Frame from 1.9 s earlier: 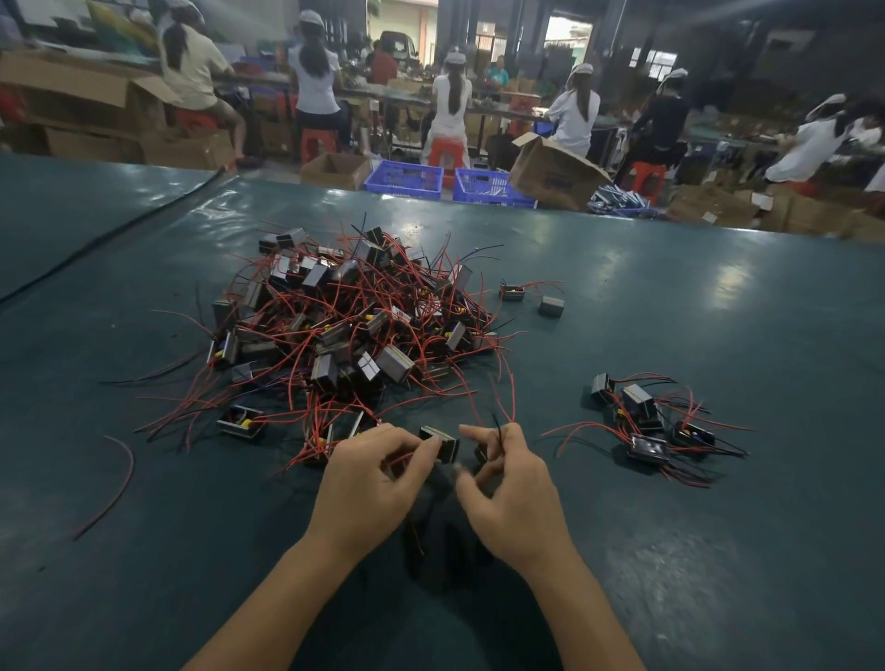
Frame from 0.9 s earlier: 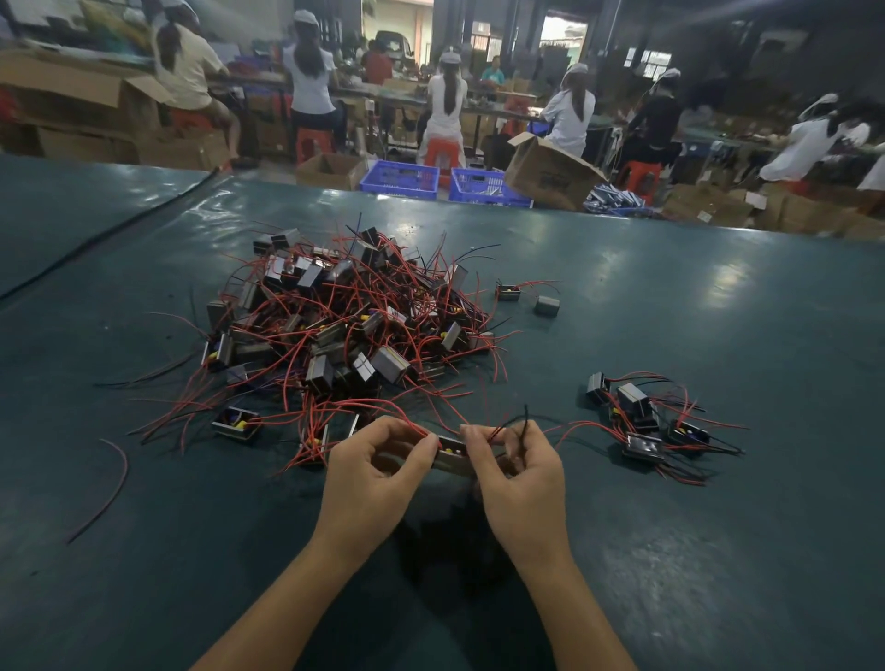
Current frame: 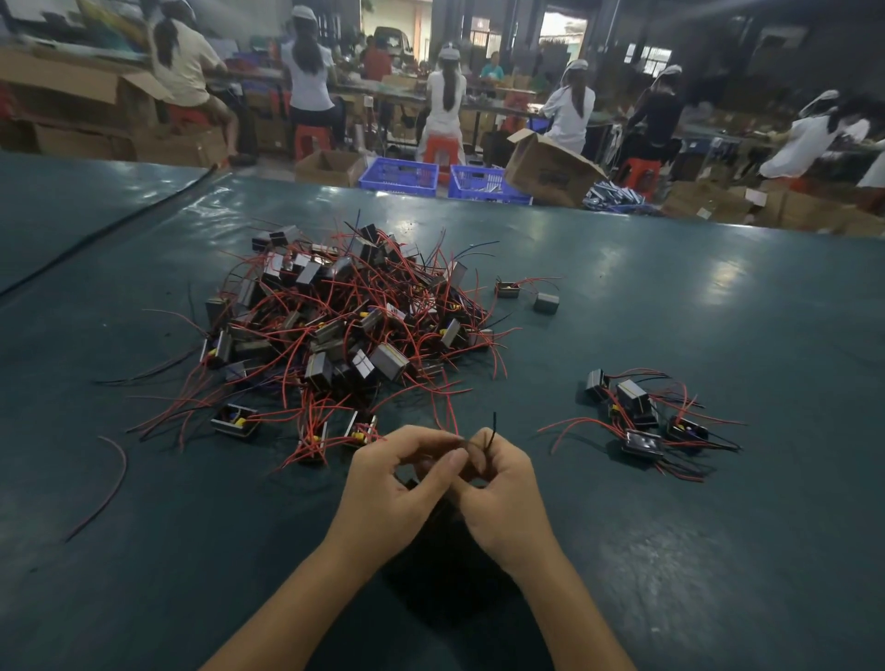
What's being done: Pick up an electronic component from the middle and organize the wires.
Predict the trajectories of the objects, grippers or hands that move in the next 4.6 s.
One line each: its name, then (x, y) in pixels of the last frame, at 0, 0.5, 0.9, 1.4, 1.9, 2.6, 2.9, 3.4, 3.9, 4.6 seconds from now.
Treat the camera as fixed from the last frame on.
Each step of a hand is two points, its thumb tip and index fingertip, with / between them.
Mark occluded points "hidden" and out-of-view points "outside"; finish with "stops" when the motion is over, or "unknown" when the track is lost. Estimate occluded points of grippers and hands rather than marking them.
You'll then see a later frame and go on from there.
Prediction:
black electronic module with red and black wires: (437, 483) (414, 503) (409, 511) (402, 521) (396, 531) (399, 530) (400, 528) (401, 536) (398, 539) (408, 539)
black electronic module with red and black wires: hidden hidden (479, 468) (458, 495) (458, 498) (456, 501) (454, 495) (458, 498) (460, 499) (460, 506)
left hand: (460, 452)/(464, 441) (427, 423)/(431, 428) (432, 436)/(439, 423) (435, 426)/(443, 429) (439, 430)/(445, 432) (440, 432)/(451, 435) (441, 430)/(457, 437) (449, 443)/(462, 453) (444, 442)/(457, 453) (451, 441)/(456, 444)
right hand: (429, 464)/(465, 476) (452, 443)/(487, 441) (512, 418)/(487, 463) (457, 436)/(438, 429) (448, 447)/(441, 406) (448, 440)/(440, 420) (447, 440)/(439, 418) (456, 430)/(449, 439) (458, 431)/(452, 429) (455, 431)/(452, 455)

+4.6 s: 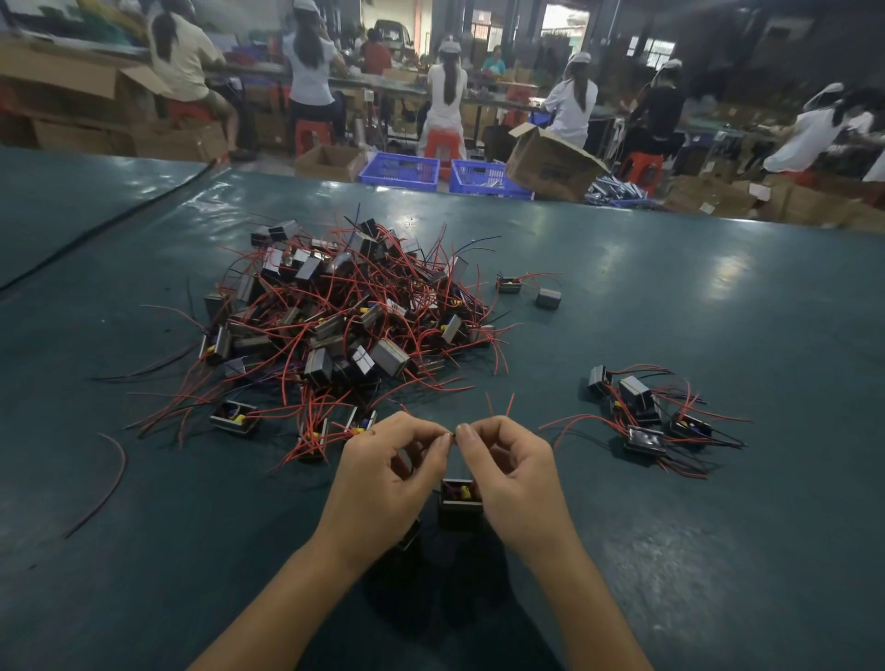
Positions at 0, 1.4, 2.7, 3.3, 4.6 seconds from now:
black electronic module with red and black wires: (460, 502) (441, 508) (430, 513) (429, 515) (423, 536)
right hand: (455, 426)/(453, 451) (461, 428)/(461, 444) (454, 428)/(454, 469) (457, 432)/(461, 450) (461, 428)/(465, 449)

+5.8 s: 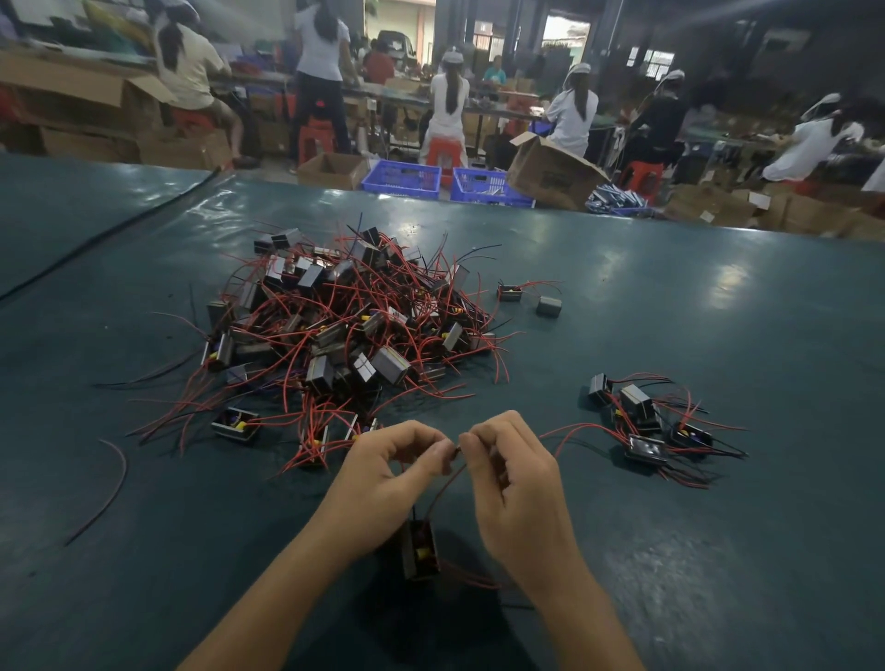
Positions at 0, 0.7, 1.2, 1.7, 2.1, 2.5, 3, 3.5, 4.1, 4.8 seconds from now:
black electronic module with red and black wires: hidden hidden hidden (395, 546) (394, 543) (416, 514) (417, 513) (418, 516) (424, 520) (423, 502)
black electronic module with red and black wires: (420, 549) (421, 553) (422, 555) (432, 559) (435, 547) (469, 510) (489, 493) (488, 484) (472, 490) (480, 485)
left hand: (449, 443)/(455, 455) (455, 454)/(452, 451) (459, 452)/(458, 453) (451, 446)/(464, 467) (440, 438)/(447, 420) (395, 422)/(424, 374) (430, 447)/(442, 418) (452, 477)/(444, 463) (457, 450)/(466, 445) (432, 424)/(427, 433)
right hand: (466, 428)/(466, 452) (466, 431)/(474, 470) (465, 432)/(468, 460) (466, 434)/(466, 448) (472, 430)/(481, 430) (489, 427)/(489, 435) (506, 415)/(512, 417) (514, 410)/(519, 416) (482, 421)/(470, 441) (514, 409)/(508, 422)

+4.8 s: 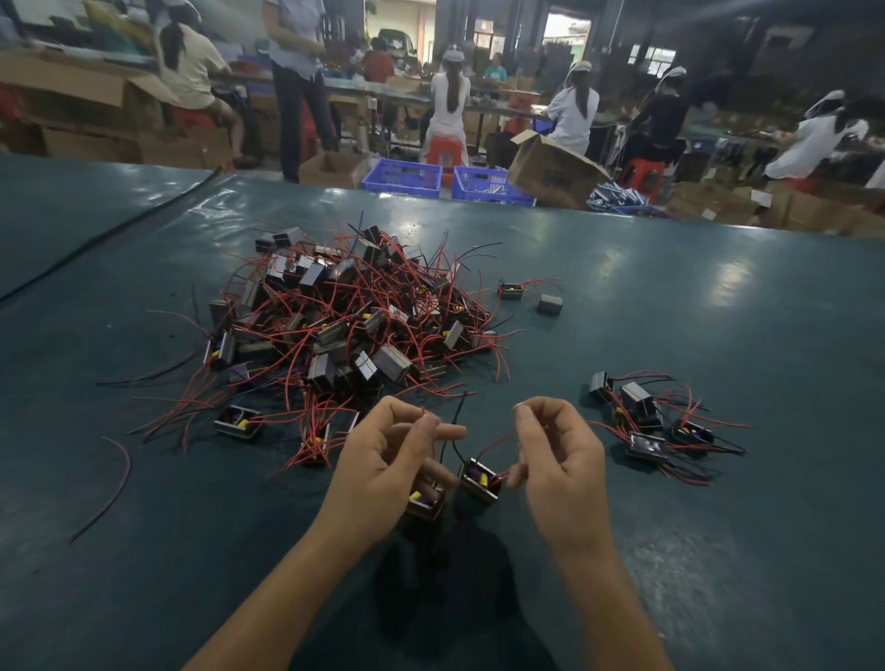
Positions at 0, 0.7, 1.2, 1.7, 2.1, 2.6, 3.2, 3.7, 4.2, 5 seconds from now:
black electronic module with red and black wires: (481, 481) (466, 479) (458, 481) (463, 488) (465, 488) (468, 487) (471, 487) (469, 486) (467, 485) (462, 493)
left hand: (434, 421)/(429, 430) (456, 441)/(460, 442) (449, 447)/(466, 449) (461, 456)/(468, 476) (457, 458)/(459, 485) (454, 469)/(469, 497) (466, 467)/(473, 475) (454, 462)/(465, 473) (461, 461)/(459, 471) (456, 469)/(457, 481)
right hand: (515, 406)/(509, 419) (466, 430)/(465, 442) (462, 435)/(461, 434) (466, 434)/(461, 435) (454, 442)/(452, 446) (450, 448)/(461, 462) (462, 432)/(475, 425) (460, 449)/(454, 449) (461, 443)/(470, 473) (444, 464)/(445, 462)

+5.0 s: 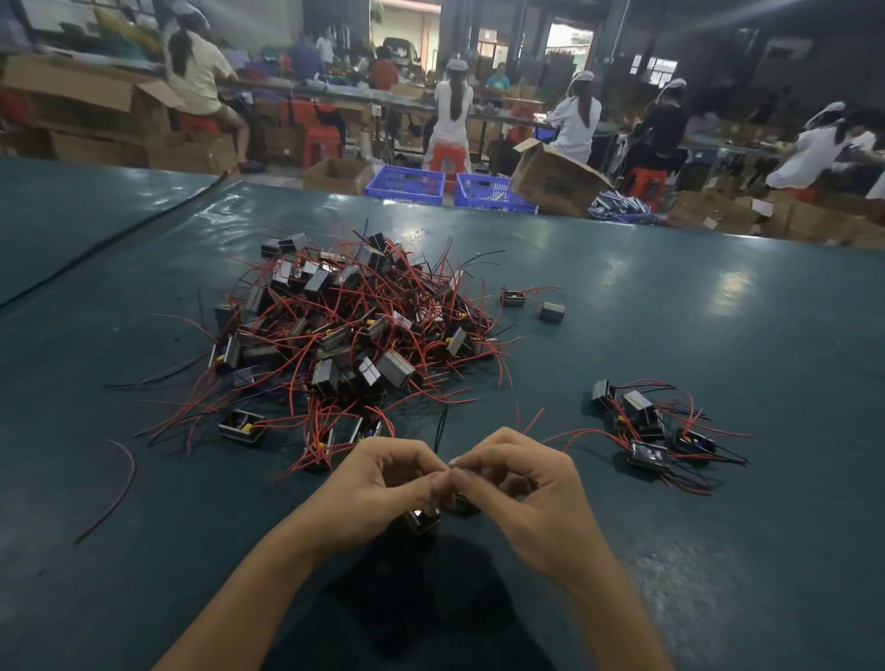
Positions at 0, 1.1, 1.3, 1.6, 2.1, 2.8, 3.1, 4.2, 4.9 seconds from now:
left hand: (459, 477)/(459, 489) (456, 466)/(458, 480) (458, 476)/(455, 485) (453, 464)/(459, 467) (456, 476)/(461, 481) (445, 457)/(455, 466) (450, 462)/(461, 473) (463, 484)/(467, 489) (451, 464)/(458, 472)
right hand: (447, 471)/(448, 470) (457, 456)/(461, 469) (461, 463)/(478, 495) (460, 459)/(474, 484) (450, 473)/(457, 479) (454, 459)/(453, 453) (458, 454)/(458, 452) (464, 467)/(464, 481) (454, 456)/(455, 466)

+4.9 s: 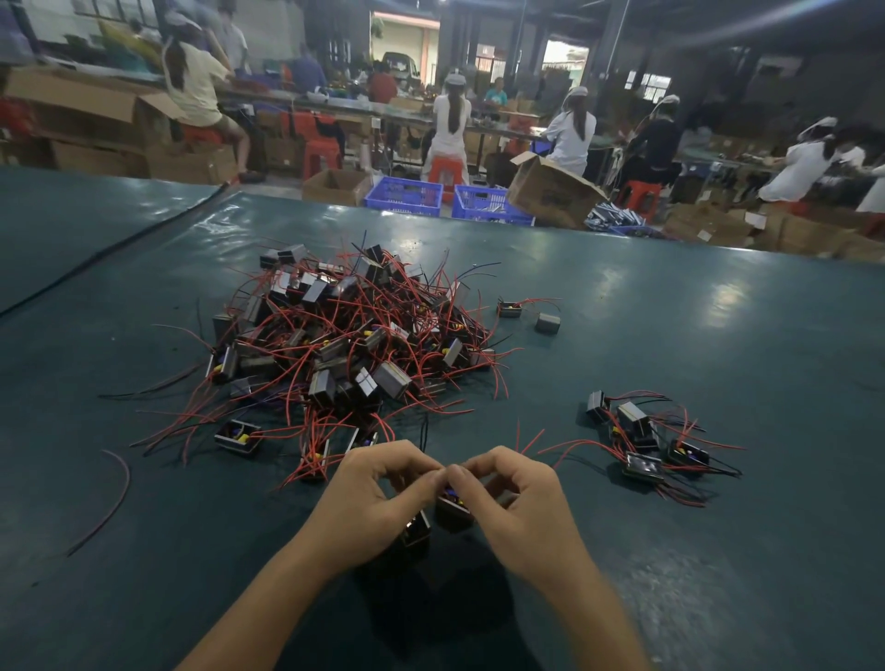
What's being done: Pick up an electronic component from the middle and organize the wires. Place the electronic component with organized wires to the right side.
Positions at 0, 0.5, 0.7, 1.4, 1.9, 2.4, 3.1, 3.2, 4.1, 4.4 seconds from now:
black electronic module with red and black wires: (415, 530) (415, 527) (414, 527) (413, 526) (418, 532) (419, 529) (476, 485) (510, 461) hidden hidden
black electronic module with red and black wires: (454, 508) (453, 506) (456, 506) (459, 508) (462, 517) (463, 510) (500, 495) (545, 483) hidden hidden
grey-sided electronic module with red wires: (321, 387) (321, 387) (321, 387) (321, 387) (321, 387) (321, 387) (321, 387) (321, 387) (321, 387) (347, 377)
left hand: (446, 475)/(453, 483) (444, 473)/(452, 480) (442, 474)/(457, 484) (445, 478)/(459, 495) (453, 488)/(459, 497) (450, 475)/(454, 478) (405, 440)/(410, 448) (404, 450)/(405, 453) (349, 414)/(328, 381) (358, 414)/(362, 400)
right hand: (449, 468)/(450, 477) (452, 470)/(456, 484) (455, 469)/(450, 462) (454, 479)/(443, 469) (445, 481)/(454, 489) (454, 462)/(458, 488) (565, 411)/(546, 422) (623, 400)/(602, 408) (384, 401)/(380, 380) (400, 408)/(403, 402)

